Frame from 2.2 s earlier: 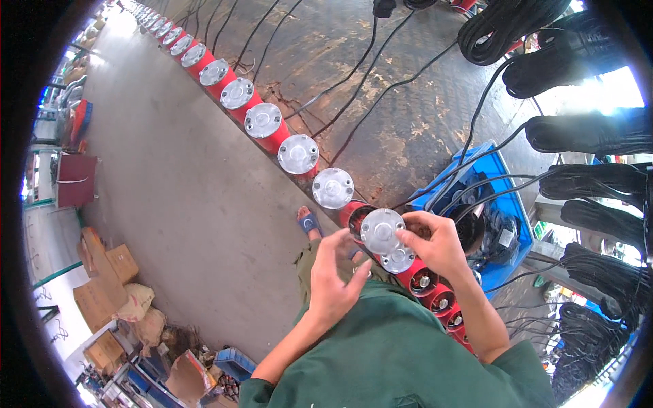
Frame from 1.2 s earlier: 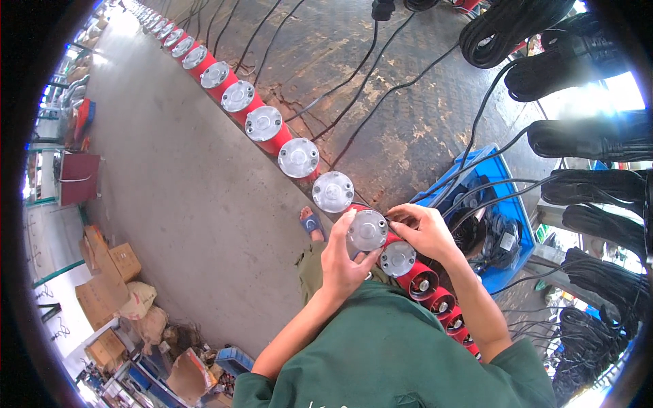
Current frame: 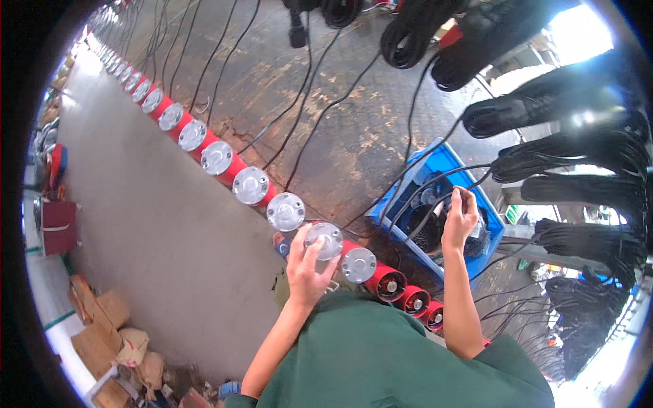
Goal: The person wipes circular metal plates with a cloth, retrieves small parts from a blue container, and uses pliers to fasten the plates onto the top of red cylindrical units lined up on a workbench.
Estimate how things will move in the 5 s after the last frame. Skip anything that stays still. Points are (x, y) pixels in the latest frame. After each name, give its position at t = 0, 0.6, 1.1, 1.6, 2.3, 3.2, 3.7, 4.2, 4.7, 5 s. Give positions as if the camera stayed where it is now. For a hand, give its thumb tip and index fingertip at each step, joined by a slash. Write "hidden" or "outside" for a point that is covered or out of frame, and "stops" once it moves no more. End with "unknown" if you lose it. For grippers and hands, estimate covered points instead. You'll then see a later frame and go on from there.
hammer: hidden (448, 187) (385, 248) (356, 242) (365, 236) (362, 238) (369, 241) (359, 244) (362, 240) (360, 247)
left hand: (336, 256)/(322, 241) (339, 249)/(314, 223) (341, 247)/(313, 225) (345, 246)/(314, 223) (352, 243)/(314, 216) (349, 244)/(316, 218) (350, 243)/(317, 218) stops
right hand: (453, 192)/(451, 189) (447, 195)/(448, 202) (384, 273)/(388, 266) (361, 264)/(367, 252) (363, 263)/(370, 253) (363, 266)/(371, 257) (364, 266)/(372, 256) (361, 266)/(367, 253) (365, 265)/(373, 260) (362, 266)/(371, 258)

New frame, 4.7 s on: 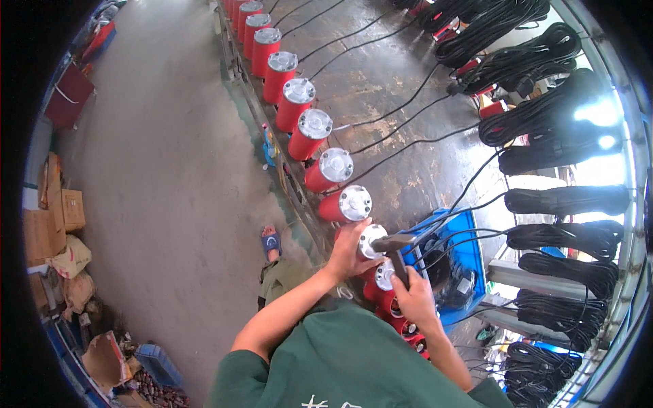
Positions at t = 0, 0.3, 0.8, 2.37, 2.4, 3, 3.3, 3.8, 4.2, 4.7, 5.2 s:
hammer: (395, 255) (389, 260) (398, 254) (381, 259) (381, 259) (451, 269) (456, 277) (442, 284) (442, 284) (442, 284) hidden
green-handled pliers: hidden hidden hidden hidden hidden hidden hidden hidden (438, 290) (521, 323) (420, 266)
left hand: (381, 259)/(369, 220) (380, 258)/(368, 219) (382, 259)/(367, 221) (367, 256)/(359, 220) (368, 256)/(359, 220) (358, 247)/(356, 214) (356, 247)/(362, 208) (351, 243)/(362, 212) (355, 244)/(367, 215) (364, 252)/(375, 222) (368, 256)/(340, 232)
right hand: (393, 276)/(397, 275) (389, 276)/(396, 273) (397, 277)/(403, 277) (372, 280)/(381, 282) (371, 280)/(380, 282) (432, 284)/(430, 284) (446, 281)/(442, 282) (429, 290)/(434, 300) (435, 288)/(439, 293) (543, 329)/(538, 318) (423, 284)/(433, 260)

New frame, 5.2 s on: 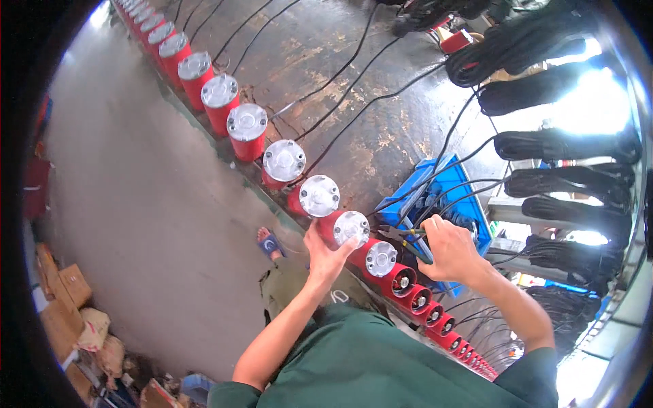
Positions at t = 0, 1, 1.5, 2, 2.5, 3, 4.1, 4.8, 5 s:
green-handled pliers: (413, 240) (402, 251) (406, 234) (399, 252) (388, 250) (390, 230) (377, 248) (377, 256) (355, 240)
left hand: (354, 240)/(319, 220) (371, 245)/(333, 217) (373, 244)/(335, 216) (373, 242)/(334, 216) (373, 242)/(334, 216) (372, 242)/(336, 214) (375, 244)/(337, 214) (373, 239)/(333, 213) (369, 240)/(333, 212)
right hand: (422, 258)/(426, 231) (419, 282)/(424, 264) (431, 262)/(426, 240) (415, 284)/(408, 274) (394, 270)/(391, 274) (429, 238)/(396, 209) (388, 284)/(395, 273) (398, 277)/(390, 265) (374, 296)/(353, 276)

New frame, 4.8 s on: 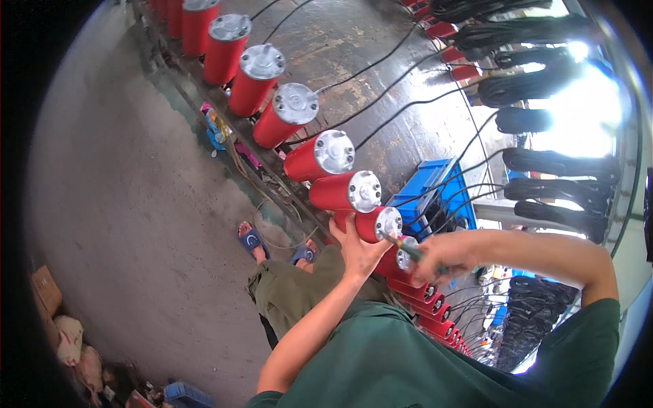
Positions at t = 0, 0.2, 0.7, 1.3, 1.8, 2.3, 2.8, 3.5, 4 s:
green-handled pliers: (407, 250) (409, 235) (469, 240) hidden hidden hidden hidden hidden hidden
round silver metal plate: hidden hidden hidden hidden (448, 250) (400, 219) (380, 238) (352, 264) (449, 294)
thin black rubber O-ring: hidden hidden hidden hidden hidden hidden (442, 232) (446, 257) (451, 292)
left hand: (392, 235)/(350, 208) (390, 235)/(350, 207) (360, 216)/(346, 201) (431, 248)/(434, 243) (453, 247)/(450, 219) (393, 203)/(393, 206) (389, 236)/(376, 225) (355, 268)/(350, 270) (456, 299)/(444, 267)
right hand: (429, 269)/(420, 258) (433, 285)/(404, 270) (464, 239)/(461, 240) (450, 214)/(451, 209) (409, 208)/(407, 210) (429, 212)/(431, 211) (450, 238)/(446, 236) (454, 258)/(449, 257) (456, 289)/(457, 279)

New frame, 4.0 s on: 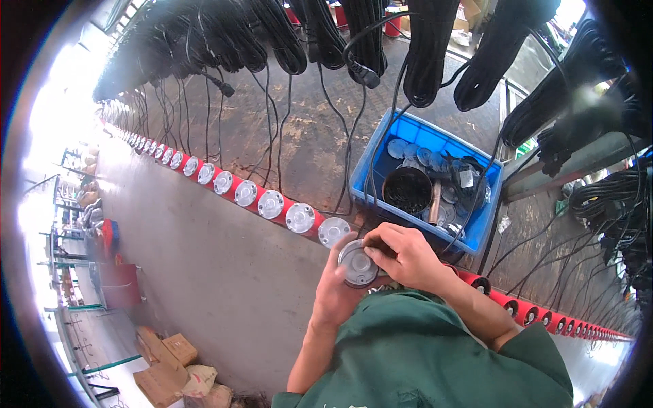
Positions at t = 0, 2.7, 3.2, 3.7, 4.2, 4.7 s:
round silver metal plate: (357, 262) hidden hidden hidden (335, 287) (343, 283)
right hand: (369, 255)/(367, 243) (418, 197)/(421, 192) (414, 200)/(417, 194) (413, 222)/(413, 222) (380, 256)/(377, 241) (378, 259)/(376, 244)

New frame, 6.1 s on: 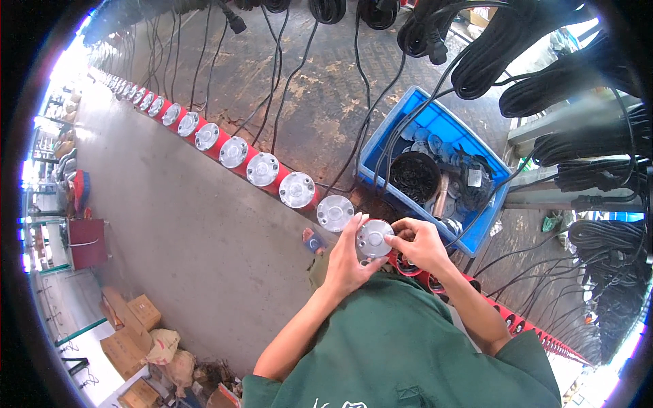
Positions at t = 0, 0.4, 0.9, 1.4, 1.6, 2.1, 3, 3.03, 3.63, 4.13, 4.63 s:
hammer: (443, 190) (443, 190) (443, 190) (443, 190) (443, 190) (449, 180) (405, 243) (402, 243) (411, 248) (398, 248) (398, 239)
left hand: (384, 260)/(357, 213) (385, 259)/(363, 214) (383, 258)/(370, 219) (380, 256)/(374, 223) (382, 256)/(373, 221) (396, 253)/(372, 214) (398, 251)/(375, 212) (398, 251)/(375, 212) (400, 249)/(373, 209) (399, 246)/(372, 212) (396, 249)/(374, 215)
right hand: (386, 238)/(391, 232) (397, 238)/(399, 228) (393, 245)/(392, 230) (395, 238)/(393, 227) (414, 213)/(414, 206) (439, 189)/(440, 194) (401, 258)/(409, 247) (400, 258)/(408, 248) (407, 261)/(413, 250) (404, 260)/(414, 250) (401, 260)/(408, 250)

